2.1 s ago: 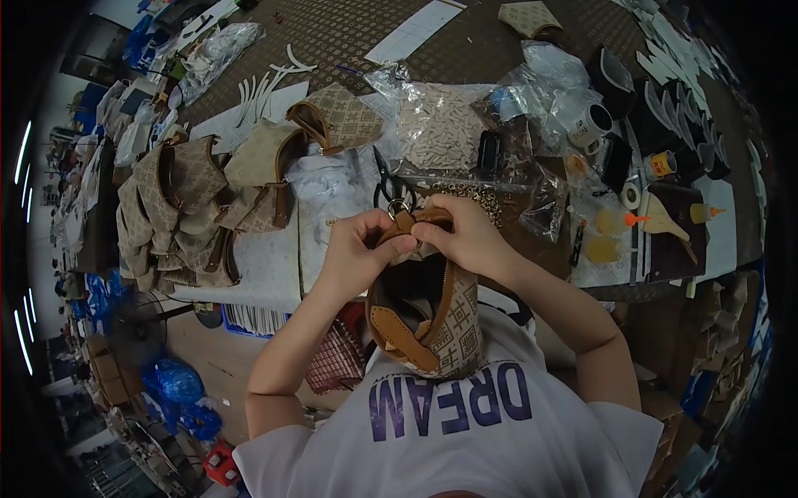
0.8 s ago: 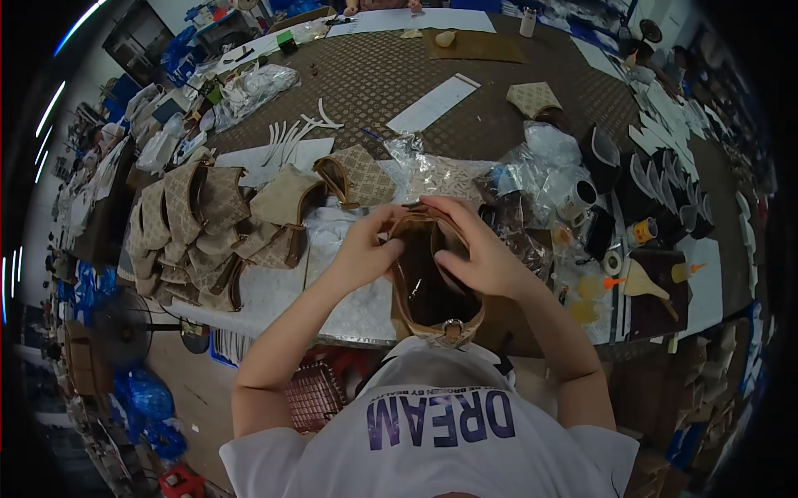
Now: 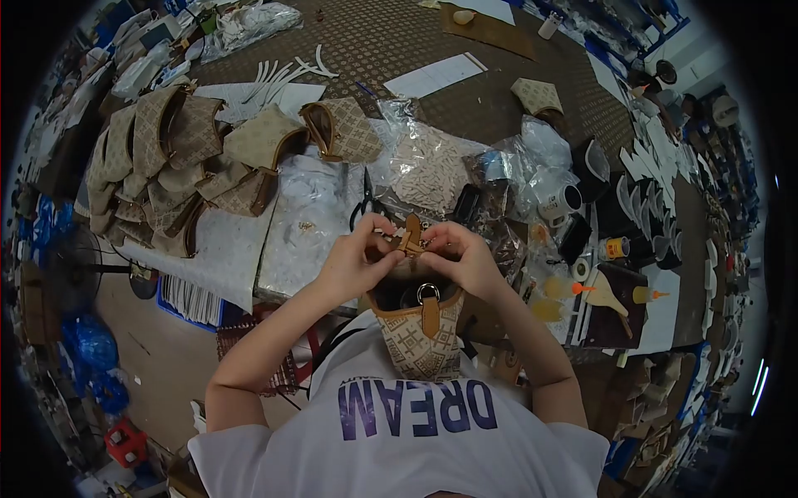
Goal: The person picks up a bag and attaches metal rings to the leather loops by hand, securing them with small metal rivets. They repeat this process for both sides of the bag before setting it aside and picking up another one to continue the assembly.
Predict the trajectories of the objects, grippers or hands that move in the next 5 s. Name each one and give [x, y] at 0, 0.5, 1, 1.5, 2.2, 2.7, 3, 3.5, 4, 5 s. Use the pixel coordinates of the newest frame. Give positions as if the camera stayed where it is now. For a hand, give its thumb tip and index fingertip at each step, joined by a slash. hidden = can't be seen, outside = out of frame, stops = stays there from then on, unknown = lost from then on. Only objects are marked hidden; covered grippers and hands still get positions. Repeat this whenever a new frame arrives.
tan geometric-pattern bag: [419, 317] [419, 319] [414, 320] [401, 308] [381, 315] [371, 320] [382, 314] [402, 315] [395, 321] [409, 330]
metal ring: [428, 294] [427, 287] [424, 283] [407, 271] [331, 289] [314, 294] [329, 290] [352, 284] [333, 304] [353, 316]
metal ring: hidden hidden hidden [303, 228] [348, 220] [373, 235] [384, 238] [401, 244] [395, 253] [412, 255]
left hand: [395, 256]/[389, 238] [391, 257]/[388, 254] [391, 257]/[396, 256] [297, 227]/[294, 227] [336, 215]/[342, 206] [365, 240]/[361, 227] [375, 249]/[373, 236] [389, 256]/[387, 251] [387, 248]/[396, 247] [410, 259]/[412, 249]
right hand: [426, 260]/[427, 240] [427, 257]/[434, 250] [425, 256]/[416, 253] [393, 247]/[380, 244] [361, 252]/[364, 242] [369, 250]/[371, 243] [382, 247]/[380, 234] [418, 249]/[410, 243] [414, 252]/[409, 249] [424, 260]/[416, 266]

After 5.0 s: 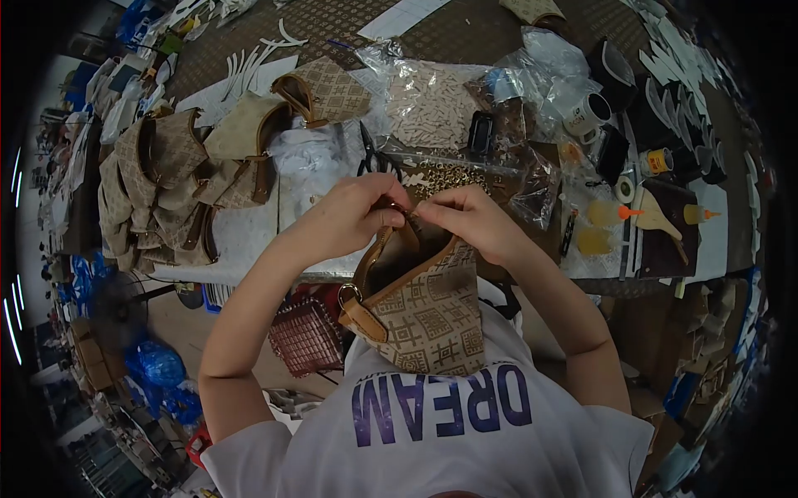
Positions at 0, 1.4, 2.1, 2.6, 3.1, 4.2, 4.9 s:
tan geometric-pattern bag: [418, 301] [429, 294] [430, 290] [258, 106] [283, 89] stops
cream floral-pattern bag: [532, 9] [532, 9] [532, 9] [532, 9] [537, 6] [446, 215] [409, 247]
metal ring: [349, 296] [374, 291] [361, 258] hidden hidden hidden hidden
left hand: [400, 217]/[401, 204] [410, 225]/[407, 218] [412, 216]/[400, 202] [223, 98]/[223, 66] [282, 117]/[280, 107] [402, 166]/[415, 142] [313, 206]/[309, 201]
right hand: [421, 213]/[416, 221] [426, 214]/[429, 207] [412, 229]/[416, 221] [486, 62]/[482, 54] [530, 12]/[545, 19] [423, 134]/[405, 118] [365, 165]/[348, 155]

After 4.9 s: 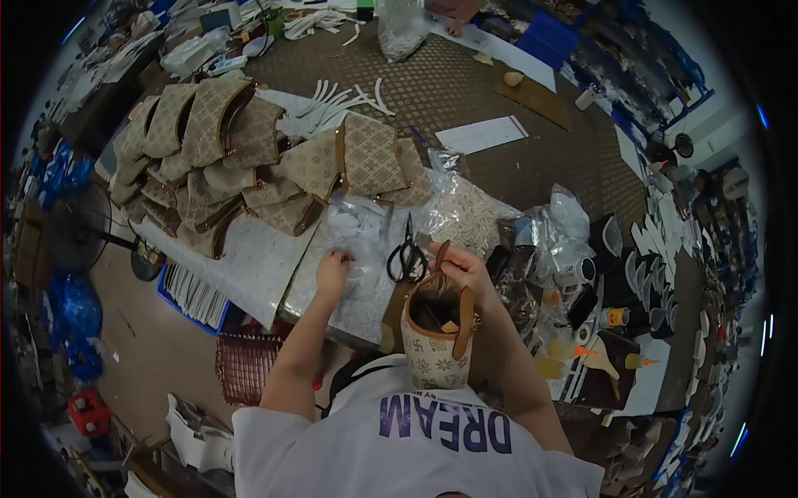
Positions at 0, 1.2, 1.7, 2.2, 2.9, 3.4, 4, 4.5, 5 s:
cream floral-pattern bag: [439, 334] [429, 358] [439, 342] [435, 356] stops
metal ring: [344, 258] hidden [438, 282] [431, 292] [443, 287] [445, 288] [447, 278] [434, 284] [435, 288]
left hand: [347, 263]/[344, 258] [425, 285]/[422, 270] [423, 292]/[425, 265] [429, 284]/[438, 284] [441, 298]/[448, 291] [441, 293]/[447, 286] [446, 293]/[449, 276] [437, 317]/[431, 311] [444, 301]/[435, 296]
right hand: [443, 263]/[432, 249] [423, 287]/[422, 281] [453, 293]/[445, 275] [451, 294]/[438, 298] [458, 291]/[443, 296] [459, 292]/[443, 298] [444, 305]/[440, 301] [446, 307]/[443, 299] [441, 323]/[446, 305]

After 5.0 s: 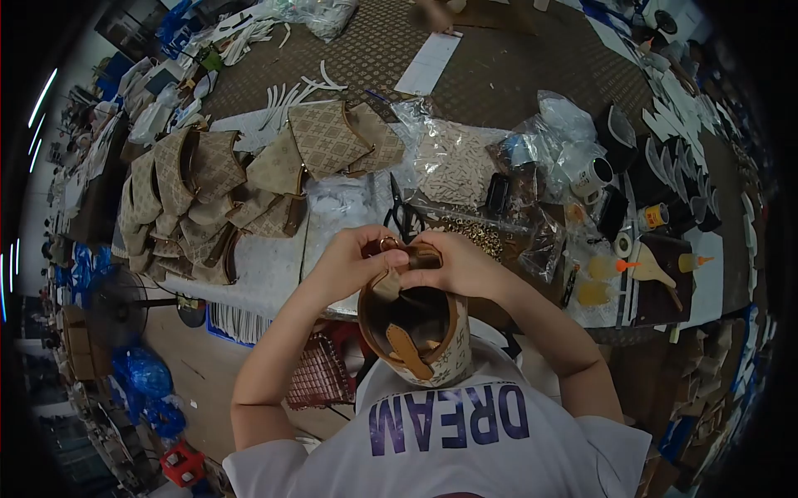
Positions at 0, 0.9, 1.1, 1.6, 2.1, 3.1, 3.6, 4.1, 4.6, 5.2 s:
cream floral-pattern bag: [415, 317] [412, 286] [455, 284] [456, 322] [449, 314] [444, 314] [430, 305] [423, 308] [425, 308] [442, 306]
metal ring: [389, 244] [450, 326] [465, 347] [465, 314] [447, 297] [442, 281] [430, 269] [394, 277] [408, 273] [424, 268]
metal ring: hidden hidden hidden hidden hidden hidden [344, 245] [349, 231] [368, 234] [396, 239]
left hand: [401, 256]/[395, 252] [400, 255]/[424, 228] [412, 230]/[426, 206] [429, 281]/[423, 262] [411, 262]/[406, 256] [409, 259]/[420, 259] [345, 252]/[340, 250] [344, 230]/[347, 227] [397, 245]/[393, 230] [409, 255]/[406, 244]
right hand: [404, 280]/[413, 258] [483, 241]/[478, 189] [473, 245]/[451, 203] [451, 282]/[444, 255] [448, 251]/[452, 230] [436, 254]/[422, 250] [406, 251]/[391, 241] [386, 247]/[387, 229] [396, 247]/[401, 244] [440, 238]/[431, 229]

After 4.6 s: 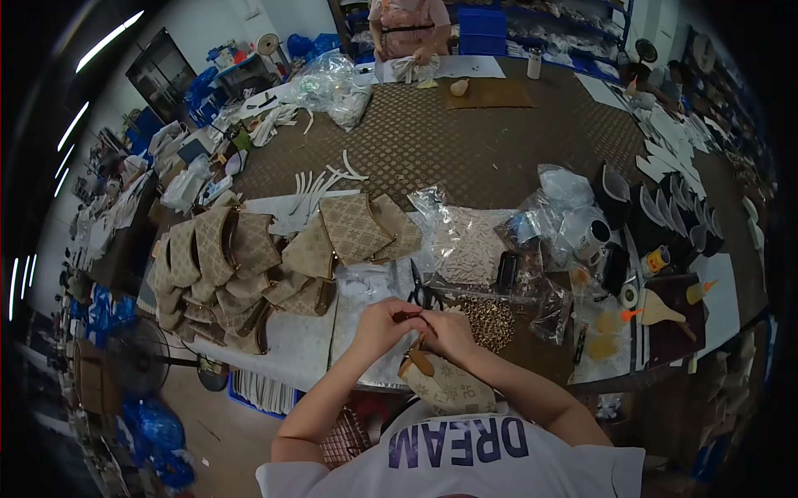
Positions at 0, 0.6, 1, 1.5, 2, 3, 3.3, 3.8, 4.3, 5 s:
cream floral-pattern bag: [444, 373] [459, 372] [456, 372] [454, 379] [452, 382] [452, 383] [453, 387] [456, 387] [451, 385] [447, 384]
metal ring: [428, 345] [442, 341] [431, 373] [428, 386] [433, 386] [432, 388] [435, 383] [440, 384] [436, 398] [448, 392]
metal ring: [394, 314] [418, 317] [436, 320] [435, 327] [436, 321] [434, 322] [435, 321] [439, 323] [435, 324] [431, 326]
left hand: [419, 322]/[415, 310] [429, 331]/[426, 322] [421, 316]/[429, 320] [429, 321]/[439, 315] [438, 330]/[440, 323] [437, 336]/[432, 324] [440, 349]/[437, 338] [445, 346]/[439, 342] [432, 318]/[435, 333] [426, 343]/[431, 335]
right hand: [418, 324]/[422, 322] [454, 315]/[447, 308] [455, 317]/[452, 316] [449, 322]/[445, 318] [455, 321]/[450, 313] [446, 332]/[442, 319] [448, 334]/[445, 326] [449, 337]/[448, 329] [440, 353]/[444, 332] [441, 347]/[443, 332]

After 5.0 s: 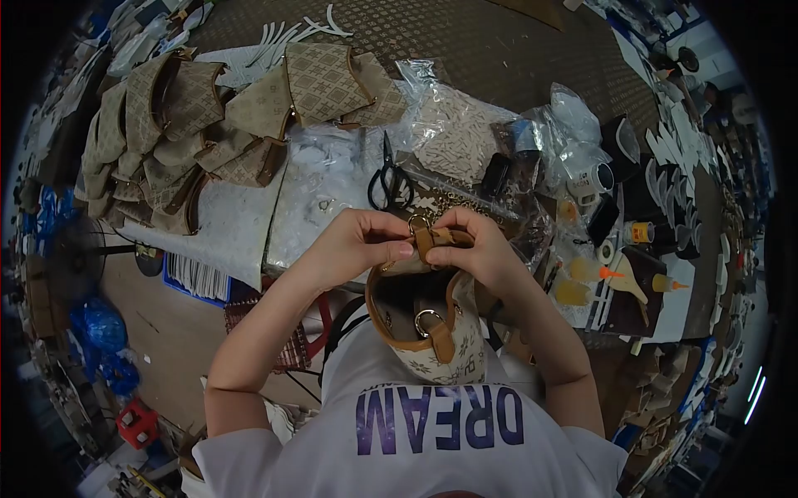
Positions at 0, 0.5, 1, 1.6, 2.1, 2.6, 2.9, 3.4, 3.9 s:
cream floral-pattern bag: [429, 311] [427, 314] [424, 313] [426, 315] [426, 319] [429, 311] [432, 320] [433, 313] [463, 252]
metal ring: [429, 322] [441, 317] [435, 318] [435, 331] [426, 333] [411, 342] [399, 318] [409, 287] [416, 293]
left hand: [411, 249]/[416, 236] [405, 239]/[413, 238] [403, 245]/[404, 227] [386, 241]/[393, 232] [407, 258]/[408, 247] [425, 225]/[425, 220] [426, 239]/[420, 239] [436, 230]/[425, 222] [430, 268]/[429, 201]
right hand: [430, 258]/[433, 235] [433, 254]/[432, 238] [429, 255]/[432, 234] [436, 254]/[438, 233] [438, 253]/[440, 233] [432, 254]/[435, 229] [425, 275]/[442, 253] [426, 250]/[426, 243] [456, 175]/[456, 147]

